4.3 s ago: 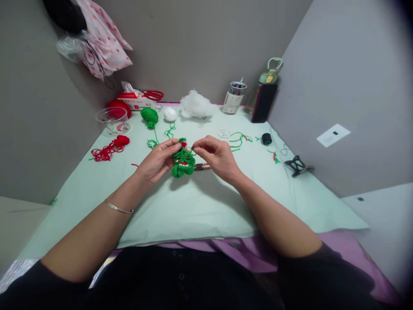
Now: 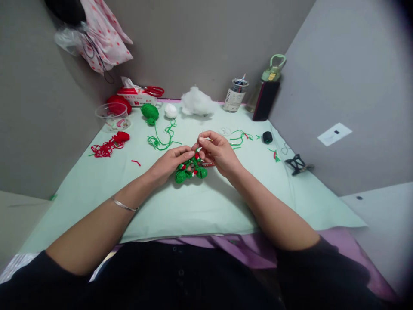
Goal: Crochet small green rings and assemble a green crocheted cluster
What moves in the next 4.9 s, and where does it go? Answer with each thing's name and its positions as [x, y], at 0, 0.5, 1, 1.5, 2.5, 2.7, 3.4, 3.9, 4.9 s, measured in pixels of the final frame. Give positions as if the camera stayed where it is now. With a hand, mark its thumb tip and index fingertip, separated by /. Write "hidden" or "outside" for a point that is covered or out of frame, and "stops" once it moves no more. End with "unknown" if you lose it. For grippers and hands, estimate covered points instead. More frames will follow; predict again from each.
green and red crocheted cluster: [190, 170] [190, 162] [188, 155] [187, 158] [186, 158] [187, 159] [188, 162] [187, 161] [183, 157]
metal yarn needle: [199, 142] [207, 127] [200, 133] [207, 129] hidden hidden hidden hidden hidden
left hand: [197, 152]/[197, 158] [195, 153]/[195, 147] [190, 148]/[186, 148] [188, 144]/[185, 147] [187, 144]/[183, 149] [188, 144]/[184, 149] [191, 148]/[185, 153] [188, 145]/[184, 151] [183, 142]/[180, 145]
right hand: [197, 139]/[201, 141] [206, 131]/[207, 132] [200, 138]/[200, 140] [204, 132]/[205, 135] [197, 145]/[198, 141] [203, 136]/[199, 137] [193, 156]/[193, 158] [189, 154]/[192, 154] [203, 135]/[199, 134]

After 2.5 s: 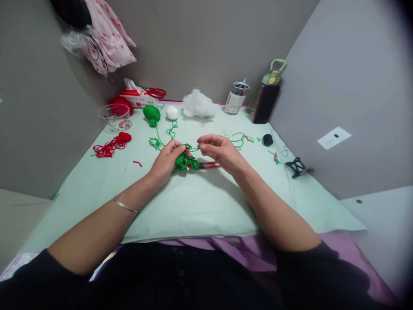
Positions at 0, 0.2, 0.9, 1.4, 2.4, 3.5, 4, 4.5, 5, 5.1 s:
right hand: [199, 147]/[199, 143] [204, 138]/[201, 138] [194, 158]/[194, 159] [191, 156]/[193, 155] [204, 137]/[200, 136] [193, 156]/[187, 158] [193, 156]/[189, 160] [194, 155]/[189, 159] stops

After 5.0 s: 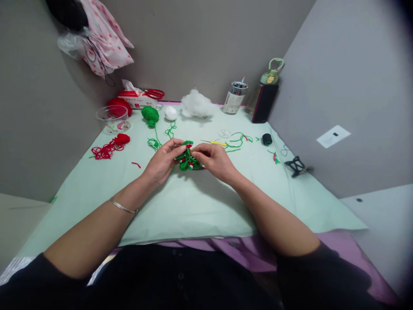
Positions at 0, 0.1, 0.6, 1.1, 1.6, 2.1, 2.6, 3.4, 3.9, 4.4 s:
green and red crocheted cluster: [188, 158] [189, 158] [191, 158] [190, 163] [193, 171] [193, 172] [193, 174] [186, 173] [184, 163] [183, 164]
red thread snips: [207, 166] [207, 166] [207, 166] [207, 166] [207, 166] [207, 166] [207, 166] [207, 166] [207, 163] [205, 141]
metal yarn needle: hidden hidden hidden hidden [197, 151] hidden hidden [206, 140] [198, 152] [198, 152]
short green yarn piece: hidden hidden hidden hidden hidden hidden hidden [198, 156] [186, 140] [186, 140]
left hand: [187, 146]/[186, 145] [189, 147]/[184, 147] [191, 149]/[186, 148] [191, 151]/[188, 151] [199, 158]/[195, 161] [198, 157]/[195, 160] [199, 158]/[195, 165] [195, 156]/[195, 158] [189, 147]/[188, 148] [183, 139]/[187, 143]
right hand: [193, 154]/[190, 158] [193, 153]/[190, 158] [192, 151]/[195, 155] [196, 149]/[194, 147] [196, 149]/[198, 152] [192, 150]/[197, 155] [200, 142]/[206, 146] [208, 137]/[210, 142] [209, 171]/[208, 167] [206, 144]/[203, 146]

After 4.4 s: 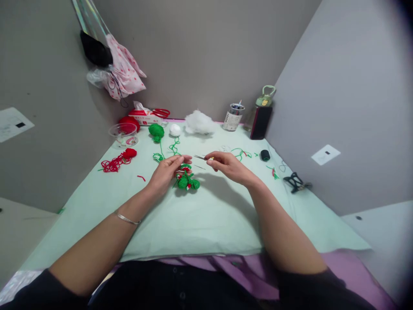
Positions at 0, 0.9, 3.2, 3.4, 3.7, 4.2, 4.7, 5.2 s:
green and red crocheted cluster: [186, 178] [190, 190] [187, 198] stops
red thread snips: [207, 159] [202, 173] [206, 188] stops
small green crocheted ball: [157, 139] [157, 139] [157, 137] [157, 138] [157, 138] [156, 138] [142, 118] [187, 145]
metal yarn needle: [199, 167] hidden hidden hidden hidden hidden [203, 154] [202, 157]
short green yarn piece: [189, 156] [189, 156] [177, 179] stops
left hand: [187, 156]/[191, 159] [195, 166]/[202, 167] [165, 135]/[166, 132] [162, 118]/[162, 120] [164, 127]/[165, 124] [161, 135]/[159, 132] [145, 114]/[145, 114] [188, 146]/[184, 143]
right hand: [208, 160]/[205, 162] [201, 174]/[201, 179] [204, 168]/[197, 163] [204, 162]/[201, 161] [204, 163]/[203, 162] [202, 165]/[201, 164] [204, 161]/[204, 160] [197, 161]/[199, 164]

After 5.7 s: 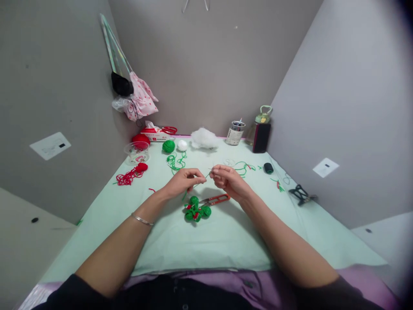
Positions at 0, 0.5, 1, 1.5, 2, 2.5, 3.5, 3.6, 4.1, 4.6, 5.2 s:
small green crocheted ball: [199, 174] [200, 188] hidden hidden hidden hidden hidden hidden hidden hidden [198, 185]
metal yarn needle: [209, 174] [213, 171] [218, 168] hidden hidden hidden hidden hidden hidden hidden hidden
left hand: [205, 180]/[203, 182] [204, 169]/[207, 174] [205, 172]/[210, 171] [204, 182]/[212, 170] [202, 182]/[211, 167] [201, 182]/[210, 167] [203, 181]/[208, 170] [203, 181]/[208, 170] [201, 182]/[208, 170] [200, 182]/[208, 172] [201, 177]/[202, 176]
right hand: [213, 170]/[214, 174] [201, 181]/[203, 183] [214, 169]/[216, 168] [207, 174]/[206, 176] [209, 174]/[206, 177] [208, 175]/[208, 180] stops

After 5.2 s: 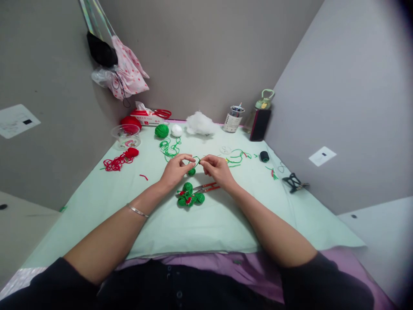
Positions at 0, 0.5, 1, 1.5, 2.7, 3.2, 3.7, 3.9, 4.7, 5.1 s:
green and red crocheted cluster: [190, 195] [190, 195] [190, 195] [190, 195] [190, 195] [192, 197] [190, 174] [190, 177] [196, 172] [197, 178]
small green crocheted ball: [191, 171] [191, 171] [191, 173] [193, 171] [203, 172] [212, 177] hidden hidden hidden hidden
metal yarn needle: hidden hidden [197, 161] [197, 161] [209, 157] [209, 157] hidden hidden hidden hidden
left hand: [195, 164]/[196, 162] [197, 163]/[195, 165] [193, 163]/[188, 164] [191, 161]/[186, 162] [198, 181]/[200, 174] [194, 187]/[195, 190] [198, 162]/[197, 158] [197, 160]/[195, 155] [197, 165]/[196, 168] [201, 166]/[199, 169]
right hand: [200, 162]/[200, 166] [198, 166]/[197, 169] [200, 164]/[199, 166] [200, 164]/[200, 166] [216, 147]/[217, 154] [213, 156]/[210, 149] [193, 174]/[192, 174] [197, 174]/[195, 175] [203, 164]/[201, 165] [201, 162]/[200, 168]

